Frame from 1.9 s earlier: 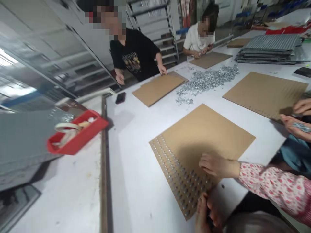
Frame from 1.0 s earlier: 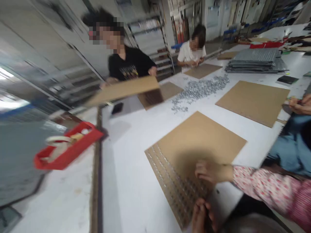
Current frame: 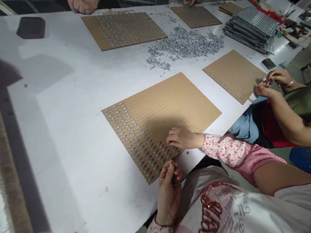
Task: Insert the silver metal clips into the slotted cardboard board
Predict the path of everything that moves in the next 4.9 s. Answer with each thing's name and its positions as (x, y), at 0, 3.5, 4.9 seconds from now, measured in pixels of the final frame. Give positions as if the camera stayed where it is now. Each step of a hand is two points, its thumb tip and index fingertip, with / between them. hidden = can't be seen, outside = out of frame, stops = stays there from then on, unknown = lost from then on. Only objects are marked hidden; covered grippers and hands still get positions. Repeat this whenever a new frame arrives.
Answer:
handful of silver metal clips: (174, 179) (173, 174) (166, 173)
left hand: (173, 166)/(172, 164) (170, 162)/(171, 161) (162, 160)/(162, 155)
right hand: (168, 144)/(170, 145) (166, 137)/(166, 137) (156, 142)/(157, 141)

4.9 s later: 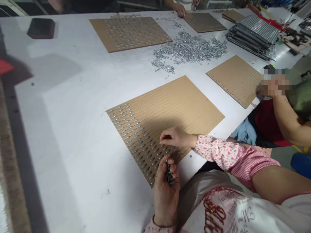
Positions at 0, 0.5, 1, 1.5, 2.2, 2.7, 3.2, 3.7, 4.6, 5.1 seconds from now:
handful of silver metal clips: (170, 176) (171, 176) (172, 171) (174, 173) (173, 173) (168, 170) (170, 173) (172, 174) (173, 171) (174, 172)
right hand: (160, 144)/(161, 143) (158, 142)/(163, 140) (167, 142)/(169, 142) (164, 137)/(169, 137) (167, 140)/(171, 138) (163, 143)/(164, 143) (159, 139)/(161, 138) (151, 143)/(154, 140) (165, 134)/(166, 134) (162, 134)/(167, 133)

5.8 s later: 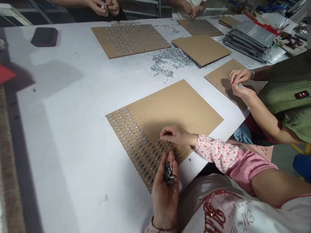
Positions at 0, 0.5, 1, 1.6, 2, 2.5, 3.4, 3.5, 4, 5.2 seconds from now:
left hand: (165, 165)/(165, 156) (165, 164)/(165, 160) (167, 160)/(167, 160) (168, 164)/(169, 158) (170, 165)/(168, 162) (170, 165)/(168, 161) (167, 164)/(167, 162) (166, 164)/(166, 163) (166, 158)/(167, 156) (161, 158)/(161, 159)
right hand: (160, 141)/(162, 141) (154, 139)/(157, 138) (168, 160)/(167, 158) (161, 135)/(162, 136) (156, 141)/(160, 137) (153, 144)/(159, 138) (152, 140)/(159, 136) (154, 138)/(159, 136) (170, 153)/(169, 152) (162, 155)/(159, 153)

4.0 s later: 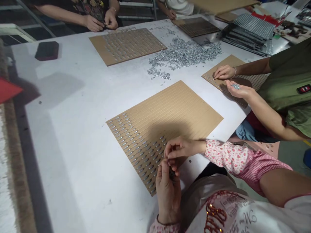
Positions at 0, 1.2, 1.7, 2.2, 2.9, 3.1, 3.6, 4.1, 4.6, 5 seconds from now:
handful of silver metal clips: (172, 173) (165, 177) (167, 174) (172, 178) (173, 179) (172, 180) stops
left hand: (165, 161)/(167, 159) (160, 161)/(161, 162) (164, 164)/(164, 162) (168, 163)/(168, 160) (170, 164)/(169, 161) (169, 165)/(169, 162) (167, 166)/(166, 162) (166, 164)/(166, 161) stops
right hand: (168, 156)/(168, 155) (161, 158)/(158, 156) (158, 135)/(158, 136) (153, 136)/(157, 135) (149, 141)/(156, 136) (150, 144)/(156, 136) (157, 133)/(159, 132) (160, 139)/(162, 137) (161, 141)/(162, 138) (157, 137)/(160, 135)

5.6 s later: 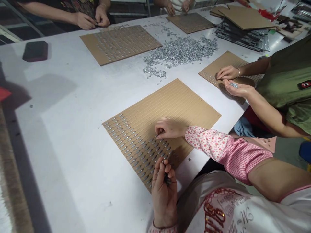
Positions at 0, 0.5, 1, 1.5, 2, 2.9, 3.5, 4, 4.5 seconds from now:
handful of silver metal clips: (167, 179) (163, 171) (148, 174) (153, 174) (157, 171) (162, 173) (162, 172) (152, 161) (139, 163)
left hand: (163, 164)/(160, 160) (156, 157)/(154, 157) (143, 165)/(142, 159) (149, 162)/(148, 159) (155, 158)/(157, 155) (158, 159)/(156, 156) (157, 159)/(155, 157) (146, 153)/(146, 147) (134, 151)/(131, 148)
right hand: (156, 139)/(159, 134) (156, 156)/(157, 154) (146, 139)/(148, 140) (148, 138)/(150, 138) (157, 158)/(155, 158) (151, 131)/(157, 131) (152, 132)/(157, 131) (147, 140)/(149, 139) (144, 136)/(149, 134)

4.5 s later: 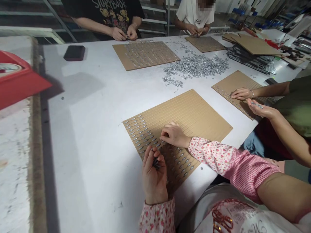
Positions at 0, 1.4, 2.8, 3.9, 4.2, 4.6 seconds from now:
handful of silver metal clips: (156, 163) (166, 161) stops
left hand: (152, 151)/(150, 148) (162, 149)/(163, 148) (163, 150)/(160, 143) (163, 148)/(162, 148) (163, 149)/(160, 147) (162, 149)/(160, 149)
right hand: (159, 139)/(163, 137) (164, 137)/(165, 137) (161, 146)/(162, 147) (165, 130)/(166, 132) (164, 131)/(167, 131) (162, 149)/(162, 147)

